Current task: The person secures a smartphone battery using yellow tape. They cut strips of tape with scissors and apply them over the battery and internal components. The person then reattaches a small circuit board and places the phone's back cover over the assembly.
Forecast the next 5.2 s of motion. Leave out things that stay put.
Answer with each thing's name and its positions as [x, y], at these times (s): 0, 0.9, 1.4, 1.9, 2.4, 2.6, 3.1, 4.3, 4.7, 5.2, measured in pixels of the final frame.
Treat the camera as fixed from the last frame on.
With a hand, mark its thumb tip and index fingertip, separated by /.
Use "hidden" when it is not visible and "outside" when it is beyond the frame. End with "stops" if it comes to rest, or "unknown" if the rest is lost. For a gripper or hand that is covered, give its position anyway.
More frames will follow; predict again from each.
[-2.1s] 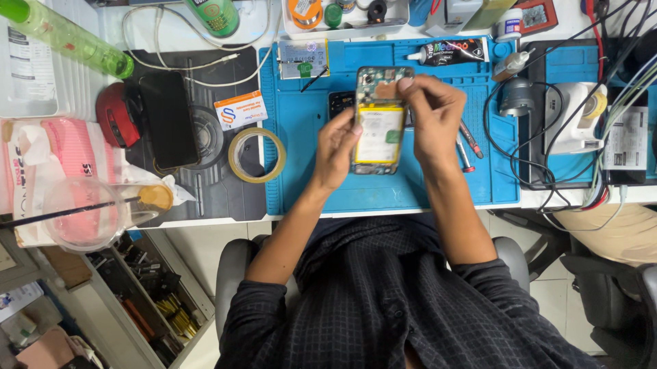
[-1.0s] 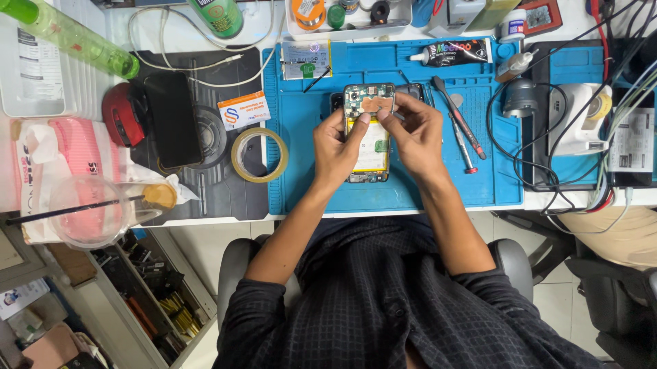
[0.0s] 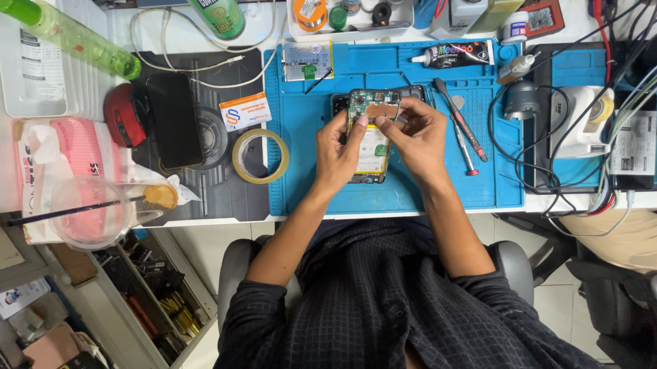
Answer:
opened smartphone with yellow-edged battery: [372, 136] [381, 144] [381, 146] [387, 155] [389, 157] [392, 153] [384, 158] [393, 115] [392, 122] [381, 121]
left hand: [366, 119]/[372, 116] [356, 122]/[370, 134] [359, 123]/[363, 143] [367, 130]/[365, 141] [371, 134]/[371, 142] [367, 131]/[373, 135] [361, 123]/[367, 135] [378, 131]/[366, 89] [381, 134]/[372, 98] [372, 125]/[362, 92]
right hand: [380, 120]/[384, 106] [394, 103]/[391, 107] [395, 111]/[390, 110] [393, 119]/[391, 121] [395, 120]/[394, 121] [399, 118]/[397, 118] [403, 116]/[393, 118] [411, 120]/[405, 106] [398, 121]/[402, 120] [389, 137]/[392, 105]

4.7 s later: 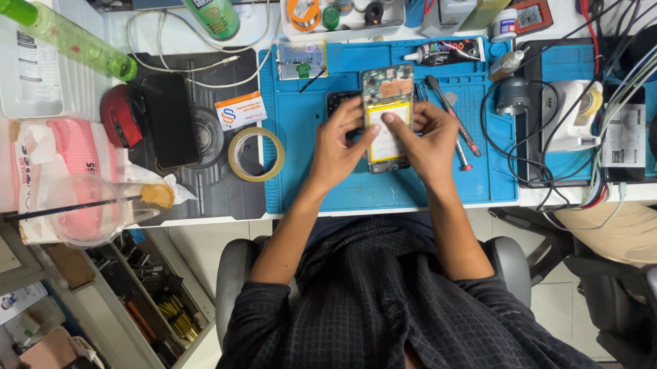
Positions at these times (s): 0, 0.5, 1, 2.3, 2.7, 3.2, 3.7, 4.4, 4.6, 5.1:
opened smartphone with yellow-edged battery: [388, 119] [377, 117] [383, 109] [380, 95] [365, 112] [372, 164] [368, 167] [374, 169] stops
black phone midframe: [344, 105] [344, 105] [344, 105] [344, 105] [344, 105] [344, 105] [344, 105] [375, 112] [379, 107] [355, 126]
left hand: [377, 130]/[368, 95] [368, 121]/[357, 89] [373, 137]/[356, 84] [381, 145]/[346, 77] [351, 144]/[320, 88] [347, 187]/[338, 133] [344, 187]/[331, 139] [346, 196]/[331, 149] [350, 184]/[330, 138] [319, 171]/[295, 76]
right hand: [393, 118]/[397, 116] [385, 133]/[387, 102] [398, 135]/[400, 93] [401, 131]/[404, 82] [402, 128]/[388, 97] [404, 153]/[386, 141] [400, 151]/[393, 133] [412, 129]/[410, 122] [415, 123]/[416, 118] [386, 157]/[390, 152]

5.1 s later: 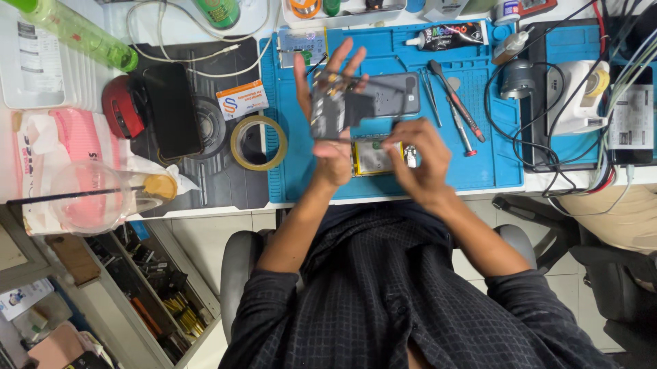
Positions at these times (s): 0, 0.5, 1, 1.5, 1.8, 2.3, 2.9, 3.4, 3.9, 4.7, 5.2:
black phone midframe: [354, 106] [342, 115] [387, 111] [383, 104] [378, 104] [375, 106] [385, 98] [367, 98] [375, 108] [379, 111] [375, 106]
dark cleaning brush with reddish handle: [457, 100] [457, 100] [457, 100] [457, 100] [457, 100] [457, 100] [457, 100] [448, 89] [443, 75] outside [514, 0]
left hand: [318, 154]/[293, 59] [280, 62]/[365, 39] [344, 38]/[441, 50] [338, 33]/[430, 39] [332, 31]/[426, 36] [331, 35]/[423, 35] [335, 49]/[387, 15] [327, 64]/[373, 28] [351, 72]/[378, 34] [354, 68]/[380, 38] [348, 68]/[376, 31]
right hand: [387, 143]/[391, 138] [444, 88]/[448, 80] [450, 92]/[452, 82] [411, 148]/[398, 158] [399, 162]/[391, 159] [396, 163]/[394, 163] [419, 129]/[402, 138] [453, 103]/[460, 90] [458, 101]/[445, 81] [524, 13]/outside [505, 3]/outside

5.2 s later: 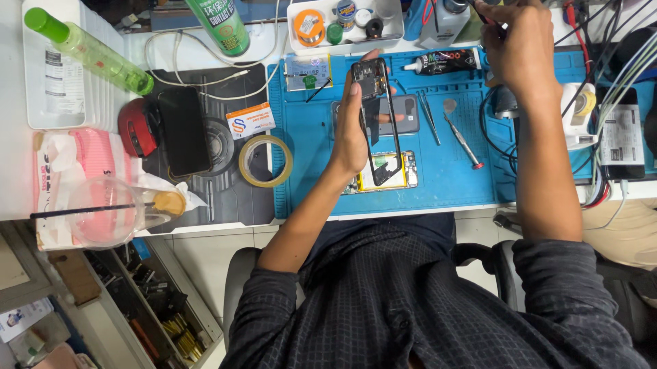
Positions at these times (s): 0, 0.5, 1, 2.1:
black phone midframe: [377, 120] [380, 122] [386, 132] [379, 130]
dark cleaning brush with reddish handle: [495, 26] [522, 24] [437, 85] [438, 84]
left hand: [352, 85]/[377, 54] [346, 84]/[386, 51] [357, 87]/[395, 52] [350, 89]/[389, 61]
right hand: [491, 31]/[484, 8] [507, 24]/outside [430, 95]/[406, 80] [443, 98]/[432, 80]

